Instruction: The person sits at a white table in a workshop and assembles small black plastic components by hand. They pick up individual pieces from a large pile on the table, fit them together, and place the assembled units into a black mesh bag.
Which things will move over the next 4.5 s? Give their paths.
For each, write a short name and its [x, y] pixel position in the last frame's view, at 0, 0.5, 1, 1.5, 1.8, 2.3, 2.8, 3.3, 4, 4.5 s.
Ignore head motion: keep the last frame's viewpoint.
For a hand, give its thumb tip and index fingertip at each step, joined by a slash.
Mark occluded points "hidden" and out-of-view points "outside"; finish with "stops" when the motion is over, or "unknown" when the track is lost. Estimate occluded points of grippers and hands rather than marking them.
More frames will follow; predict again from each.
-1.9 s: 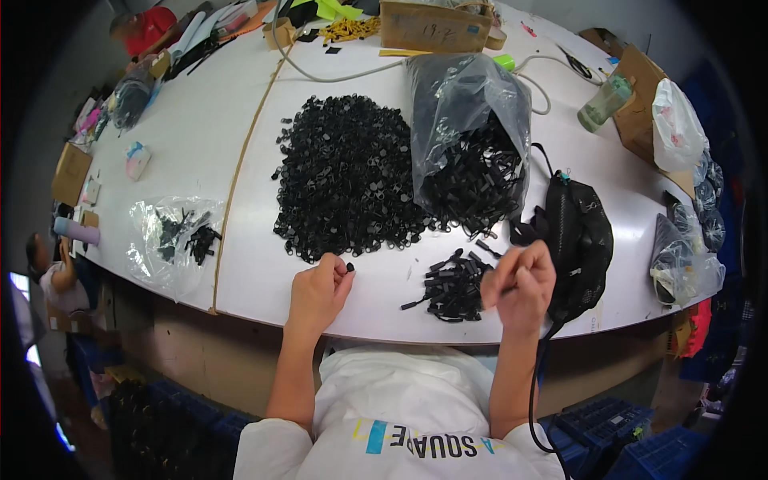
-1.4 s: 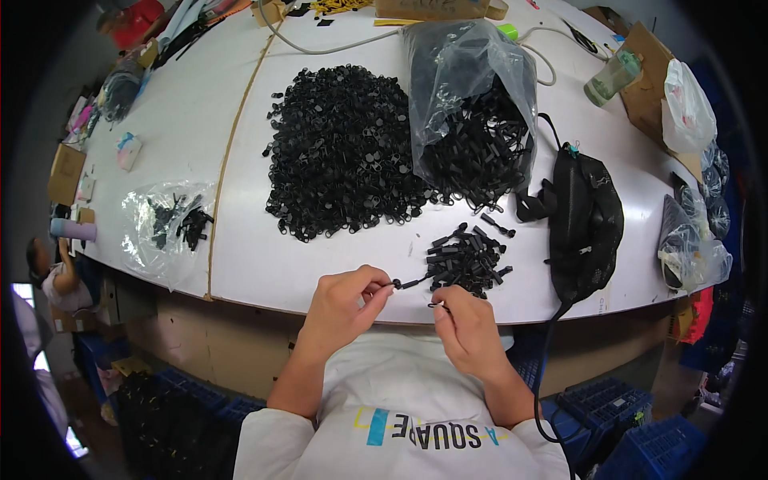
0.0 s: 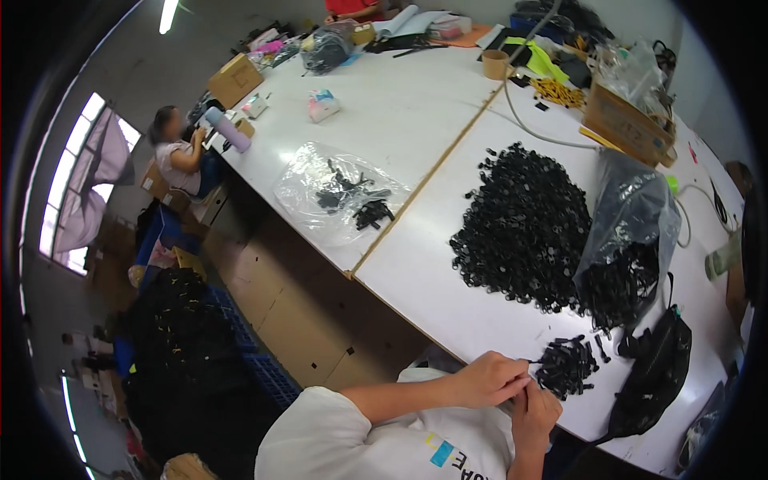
black corded zipper pull tab: hidden [514, 403] [517, 408] [523, 405] [516, 410] [508, 389] [511, 391] [511, 400] [524, 398] [518, 401]
left hand: [525, 384]/[516, 382] [513, 390]/[500, 397] [515, 393]/[511, 396] [525, 390]/[527, 388] [518, 391]/[521, 391] [502, 378]/[508, 377] [506, 387]/[518, 382] [511, 408]/[515, 397] [513, 390]/[516, 384] [502, 381]/[496, 374]
right hand: [519, 388]/[526, 384] [507, 405]/[517, 402] [510, 403]/[521, 398] [514, 403]/[524, 399] [505, 406]/[516, 399] [501, 394]/[511, 393] [504, 395]/[512, 400] [505, 401]/[517, 402] [516, 399]/[524, 402] [509, 403]/[524, 404]

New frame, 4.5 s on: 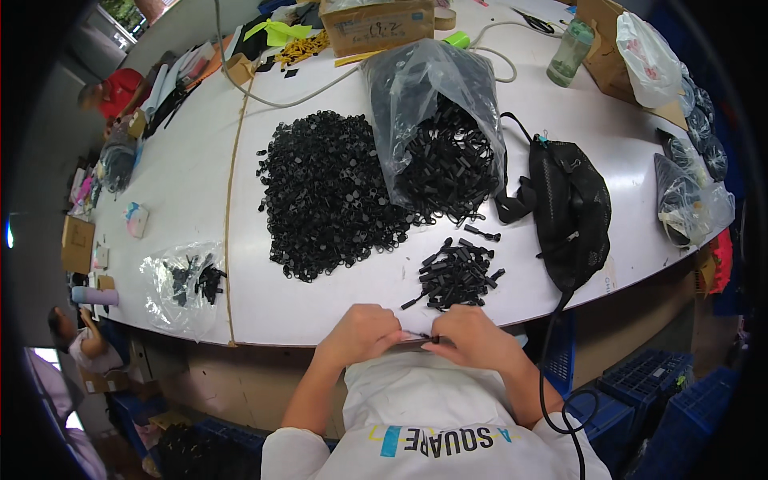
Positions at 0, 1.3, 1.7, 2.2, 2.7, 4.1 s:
black zipper slider: hidden [346, 265] [359, 277] [397, 305] hidden [414, 344]
black corded zipper pull tab: hidden [461, 158] [443, 209] [409, 293] hidden [426, 354]
left hand: [405, 336]/[395, 333] [345, 274]/[337, 272] [354, 286]/[348, 282] [380, 313]/[384, 307] [396, 338]/[402, 333] [409, 340]/[414, 333]
right hand: [428, 348]/[443, 339] [454, 162]/[445, 169] [444, 232]/[445, 242] [413, 307]/[401, 296] [430, 333]/[415, 331] [420, 359]/[420, 347]

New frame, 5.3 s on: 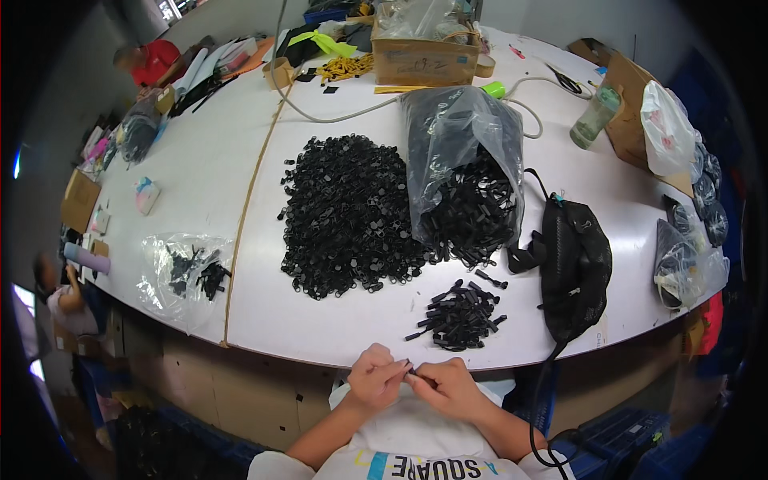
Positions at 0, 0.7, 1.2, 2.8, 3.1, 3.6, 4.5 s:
black corded zipper pull tab: [421, 377] [414, 360] [469, 320] hidden hidden hidden hidden
black zipper slider: hidden hidden hidden [334, 295] [333, 301] [328, 314] [430, 257]
left hand: [409, 366]/[405, 365] [396, 361]/[383, 358] [341, 394]/[339, 393] [345, 297]/[331, 294] [338, 303]/[328, 301] [330, 316]/[320, 314] [421, 257]/[419, 253]
right hand: [412, 381]/[426, 385] [420, 369]/[435, 367] [456, 328]/[472, 315] [482, 238]/[490, 251] [473, 233]/[470, 220] [456, 245]/[453, 243] [448, 260]/[449, 254]

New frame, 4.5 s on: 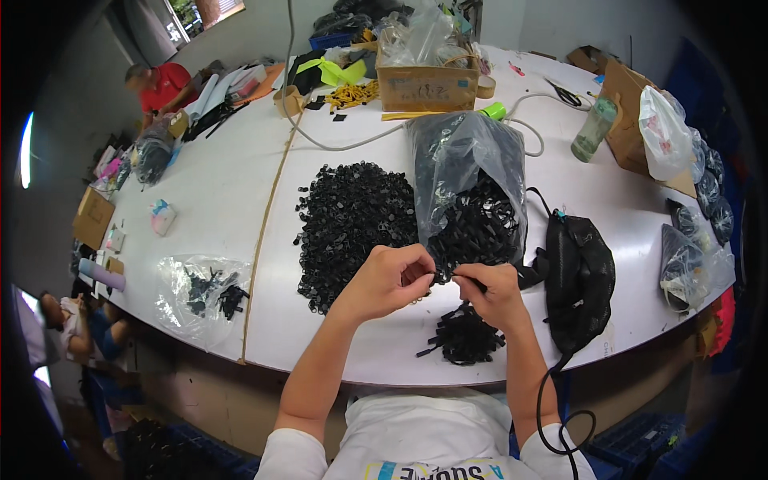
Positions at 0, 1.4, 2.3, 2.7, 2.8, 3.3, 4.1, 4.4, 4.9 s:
black zipper slider: [437, 277] hidden hidden hidden hidden [450, 281] [450, 274] [451, 273] [453, 282]
left hand: [429, 277]/[426, 274] [442, 301]/[444, 298] [466, 274]/[457, 277] [459, 277]/[456, 292] [455, 279]/[454, 293] [448, 274]/[454, 270] [443, 280]/[451, 266] [441, 274]/[446, 266] [456, 291]/[449, 281]
right hand: [455, 280]/[455, 274] [460, 298]/[455, 298] [478, 272]/[476, 270] [460, 285]/[460, 274] [457, 287]/[458, 277] [446, 295]/[455, 285] [455, 286]/[456, 275] [454, 286]/[456, 279] [448, 296]/[460, 294]

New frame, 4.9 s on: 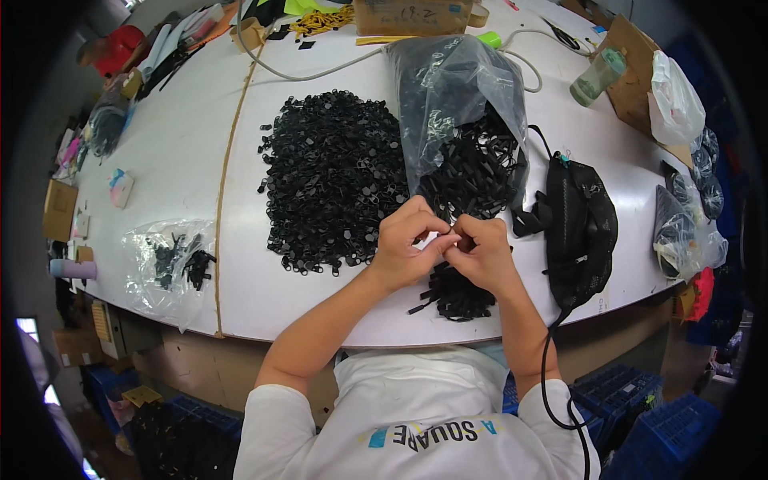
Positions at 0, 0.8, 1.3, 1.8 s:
black zipper slider: [450, 230] [437, 242] hidden hidden
black corded zipper pull tab: [457, 236] [452, 253] hidden hidden
left hand: [454, 240]/[446, 229] [428, 234]/[409, 232] [414, 254]/[396, 232] [445, 313]/[446, 309]
right hand: [442, 245]/[457, 243] [449, 264]/[460, 257] [493, 270]/[495, 260] [474, 310]/[463, 290]

